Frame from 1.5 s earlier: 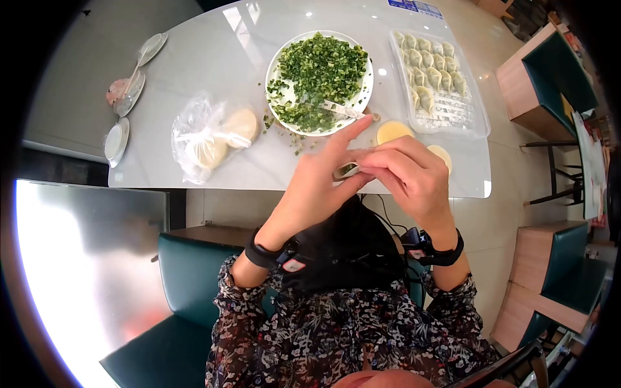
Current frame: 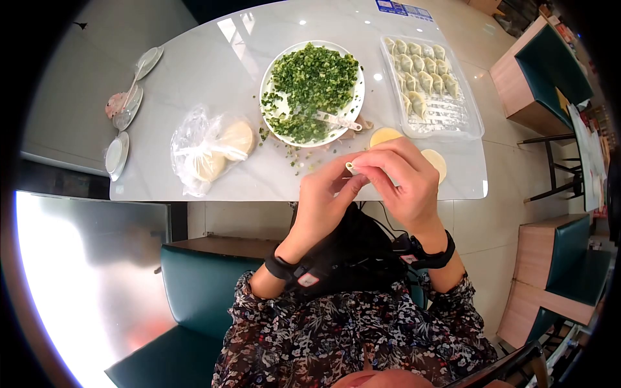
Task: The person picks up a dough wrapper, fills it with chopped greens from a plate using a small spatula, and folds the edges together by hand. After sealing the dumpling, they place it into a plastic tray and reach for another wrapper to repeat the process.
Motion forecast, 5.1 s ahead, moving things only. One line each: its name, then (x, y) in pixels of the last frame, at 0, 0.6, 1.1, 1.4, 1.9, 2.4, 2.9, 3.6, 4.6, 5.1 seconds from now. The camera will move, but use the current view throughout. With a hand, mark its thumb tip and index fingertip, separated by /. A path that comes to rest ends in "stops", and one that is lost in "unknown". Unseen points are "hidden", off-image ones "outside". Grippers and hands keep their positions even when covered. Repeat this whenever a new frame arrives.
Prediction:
filled dumpling: (351, 170) (353, 175) (351, 153) (354, 158) (358, 172) (365, 166) (369, 180) (371, 198) (374, 159) (405, 169)
left hand: (362, 178)/(363, 153) (363, 178)/(363, 160) (348, 156)/(349, 133) (351, 162)/(351, 139) (363, 164)/(354, 114) (354, 149)/(380, 140) (361, 155)/(386, 155) (358, 177)/(373, 177) (387, 169)/(393, 147) (392, 181)/(405, 139)
right hand: (364, 162)/(360, 152) (355, 165)/(347, 157) (375, 165)/(379, 147) (383, 156)/(383, 150) (377, 157)/(377, 152) (381, 151)/(383, 139) (374, 149)/(343, 147) (371, 169)/(346, 174) (419, 151)/(416, 135) (402, 174)/(404, 163)

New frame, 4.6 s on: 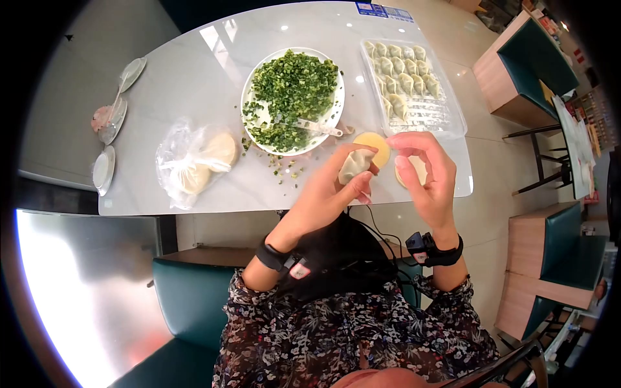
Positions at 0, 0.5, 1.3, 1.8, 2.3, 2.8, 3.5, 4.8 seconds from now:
filled dumpling: (355, 165) (388, 173) (412, 98) stops
dough wrapper / dumpling: (412, 170) (412, 170) (412, 170) (412, 170) (416, 168) (416, 168) (428, 175) (372, 146)
left hand: (369, 174)/(374, 151) (375, 185)/(386, 143) (282, 113)/(285, 91) (273, 125)/(258, 84) (277, 177)/(273, 142) (278, 179)/(279, 146) (284, 181)/(287, 148) (277, 186)/(278, 153)
right hand: (400, 154)/(397, 138) (384, 177)/(386, 167) (419, 94)/(422, 97) (430, 160)/(433, 151) (427, 160)/(430, 157) (427, 161)/(430, 161) (439, 170)/(438, 167) (384, 165)/(380, 151)

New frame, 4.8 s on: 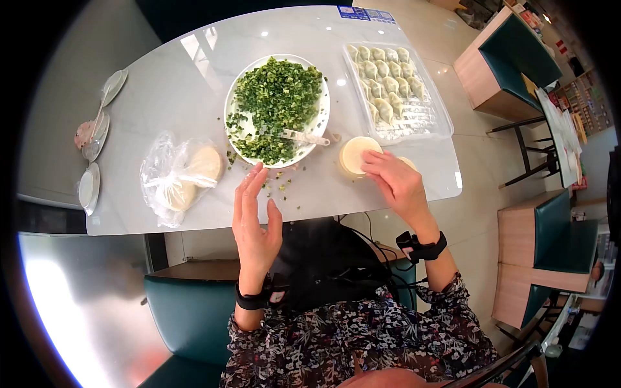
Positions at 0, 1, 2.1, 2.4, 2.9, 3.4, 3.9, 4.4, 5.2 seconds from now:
dough wrapper / dumpling: (360, 154) (357, 153) (240, 211) (228, 209) (233, 208) (226, 208) (225, 199) (225, 156) (228, 165)
small metal spatula: (302, 137) (302, 137) (296, 137) (292, 125) (283, 126) (274, 128) (264, 129) (252, 133) (255, 166)
left hand: (265, 200)/(264, 167) (268, 199)/(267, 167) (216, 214)/(220, 193) (203, 209)/(215, 191) (203, 210)/(215, 186) (196, 212)/(206, 185) (198, 203)/(211, 177) (214, 156)/(218, 139) (213, 166)/(216, 143)
right hand: (372, 172)/(368, 159) (360, 163)/(363, 159) (313, 137)/(324, 128) (301, 126)/(302, 119) (271, 70)/(267, 67) (257, 94)/(259, 93) (291, 136)/(279, 131) (272, 131)/(267, 128) (284, 172)/(269, 160)

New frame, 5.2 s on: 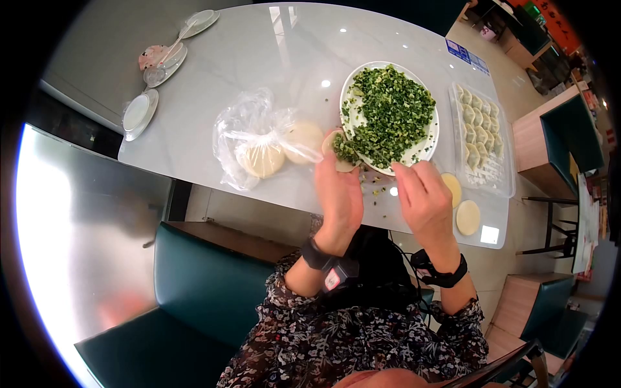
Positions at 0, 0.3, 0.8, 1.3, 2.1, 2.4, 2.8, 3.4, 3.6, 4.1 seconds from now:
dough wrapper / dumpling: (341, 150) (344, 153) (343, 154) (341, 154) (337, 156) (332, 159) (347, 167) (368, 176) (372, 179) (372, 182)
small metal spatula: (376, 164) (376, 165) (368, 161) (372, 165) (367, 166) (412, 160) (394, 160) (399, 182) (394, 186) (398, 180)
left hand: (331, 147)/(338, 125) (335, 150)/(340, 127) (332, 151)/(339, 128) (329, 151)/(338, 128) (323, 153)/(334, 132) (313, 156)/(326, 135) (327, 159)/(345, 139) (345, 160)/(376, 150) (347, 160)/(381, 153) (347, 161)/(382, 158)
right hand: (403, 180)/(398, 165) (396, 182)/(396, 173) (400, 186)/(389, 166) (399, 181)/(392, 164) (399, 185)/(383, 167) (429, 159)/(424, 148) (433, 161)/(427, 156) (434, 175)/(427, 173) stops

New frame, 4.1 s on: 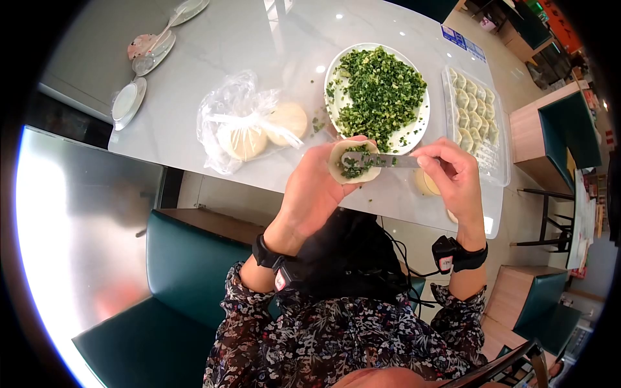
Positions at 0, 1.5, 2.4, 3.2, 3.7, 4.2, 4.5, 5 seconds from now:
dough wrapper / dumpling: (354, 162) (394, 193) (411, 196) (414, 206) (411, 206) (415, 197) (416, 203) (416, 205)
small metal spatula: (384, 161) (388, 135) stops
left hand: (327, 139)/(365, 136) (398, 202)/(407, 172) (411, 205)/(421, 170) (415, 213)/(431, 158) (415, 213)/(429, 156) (418, 207)/(425, 183) (418, 211)/(430, 188) (416, 210)/(430, 187)
right hand: (420, 158)/(413, 154) (410, 196)/(419, 188) (432, 198)/(441, 191) (430, 206)/(436, 195) (426, 206)/(432, 197) (431, 196)/(436, 190) (429, 200)/(433, 195) (425, 202)/(431, 197)

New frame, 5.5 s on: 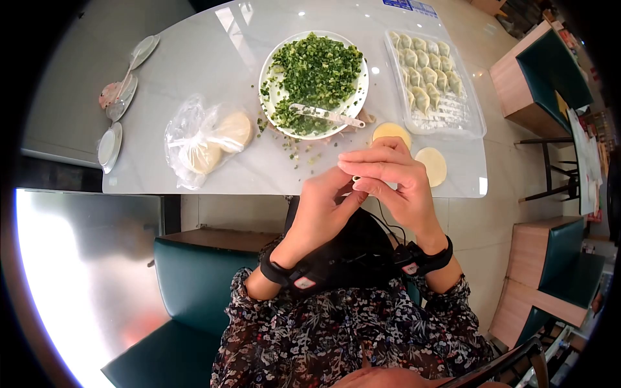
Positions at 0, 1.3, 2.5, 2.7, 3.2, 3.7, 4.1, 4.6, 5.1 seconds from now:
dough wrapper / dumpling: (357, 180) (368, 170) (372, 200) (372, 177) (375, 157) (463, 139) (453, 97) stops
left hand: (363, 187)/(363, 171) (364, 152)/(382, 138) (361, 186)/(374, 181) (353, 151)/(382, 171) (379, 166)/(380, 128) (394, 176)/(401, 128) (354, 165)/(354, 132) (347, 158)/(346, 133) (336, 172)/(333, 151)
right hand: (357, 180)/(349, 164) (373, 165)/(373, 156) (376, 167)/(350, 170) (409, 142)/(377, 133) (405, 157)/(404, 144) (464, 133)/(466, 132) (458, 90)/(459, 93) (475, 137)/(476, 134) (429, 184)/(440, 167)

